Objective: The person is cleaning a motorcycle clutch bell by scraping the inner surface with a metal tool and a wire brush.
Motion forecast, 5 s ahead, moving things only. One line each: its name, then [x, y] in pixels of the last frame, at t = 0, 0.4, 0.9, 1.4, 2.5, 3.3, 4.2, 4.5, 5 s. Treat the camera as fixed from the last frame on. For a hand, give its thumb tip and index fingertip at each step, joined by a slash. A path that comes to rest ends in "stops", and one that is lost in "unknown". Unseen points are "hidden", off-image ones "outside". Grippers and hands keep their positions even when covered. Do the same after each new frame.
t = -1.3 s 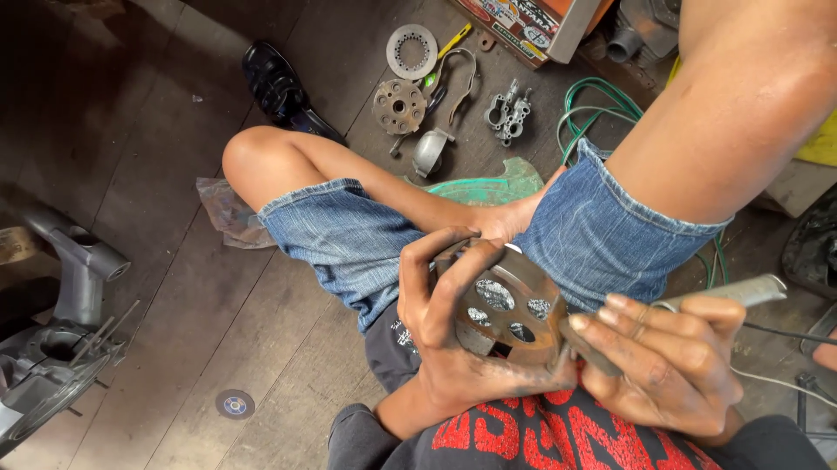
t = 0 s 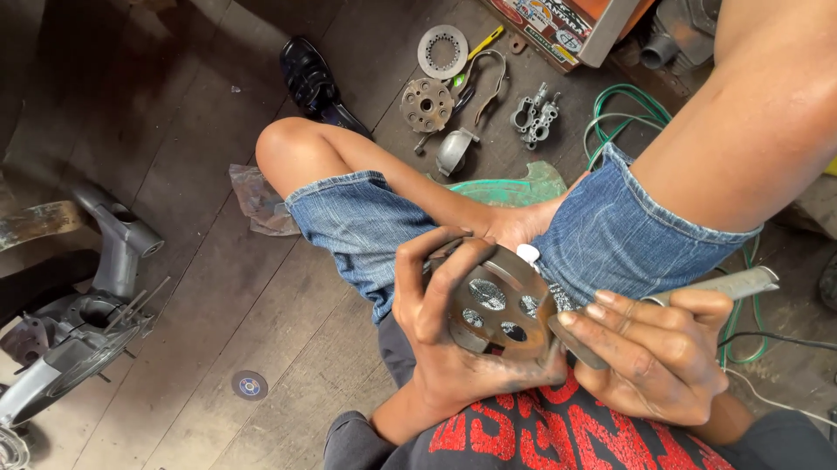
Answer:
round metal clutch bell with holes: [497, 304] [494, 303] [500, 302] [500, 303] [496, 302] [507, 303] [507, 292] stops
left hand: [573, 345]/[486, 242] [567, 348]/[481, 240] [565, 339]/[486, 236] [567, 345]/[486, 243] [568, 354]/[484, 245] [572, 334]/[498, 242] [575, 335]/[495, 229] [578, 333]/[495, 233] [576, 322]/[495, 230]
right hand: [573, 322]/[572, 323] [556, 328]/[558, 319] [565, 321]/[561, 315] [570, 326]/[564, 328] [563, 335]/[562, 331] [580, 333]/[571, 333] [580, 321]/[571, 323] [581, 326]/[571, 324] [577, 334]/[571, 327]

